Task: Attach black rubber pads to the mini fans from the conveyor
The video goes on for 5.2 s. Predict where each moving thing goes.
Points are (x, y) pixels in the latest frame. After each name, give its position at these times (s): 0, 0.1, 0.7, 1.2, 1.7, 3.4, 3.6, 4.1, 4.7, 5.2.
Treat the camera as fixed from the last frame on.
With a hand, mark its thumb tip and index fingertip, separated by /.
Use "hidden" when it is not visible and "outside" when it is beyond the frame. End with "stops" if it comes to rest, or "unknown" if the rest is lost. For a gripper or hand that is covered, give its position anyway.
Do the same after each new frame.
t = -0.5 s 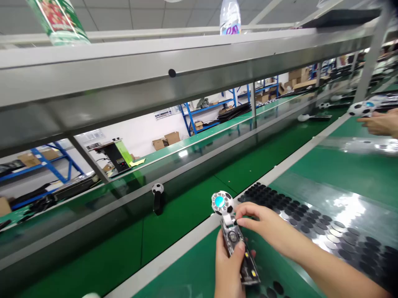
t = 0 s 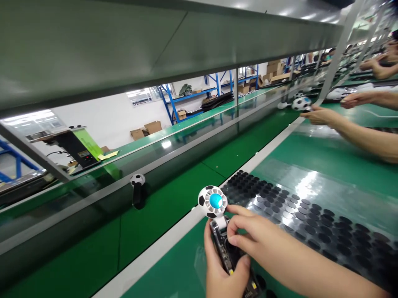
soccer-ball mini fan with black handle: (225, 240) (224, 239) (227, 239) (227, 238) (225, 240) (146, 186) (165, 180) stops
soccer-ball mini fan with black handle: (138, 190) (138, 190) (138, 190) (138, 190) (138, 190) (138, 190) (185, 153) (209, 148) (213, 269) (218, 249)
left hand: (241, 255)/(209, 225) (241, 254)/(209, 224) (241, 254)/(211, 225) (240, 252)/(210, 225) (215, 250)/(214, 223) (169, 174)/(163, 169) (184, 163)/(181, 162) (206, 157)/(202, 159) (217, 240)/(206, 232) (229, 253)/(211, 235)

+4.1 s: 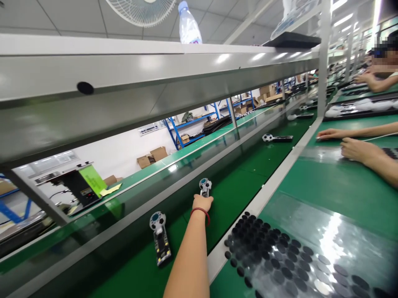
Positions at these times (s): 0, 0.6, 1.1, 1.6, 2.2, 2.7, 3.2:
soccer-ball mini fan with black handle: (205, 195) hidden outside outside outside outside outside
left hand: (208, 194)/(204, 195) outside outside outside outside outside outside

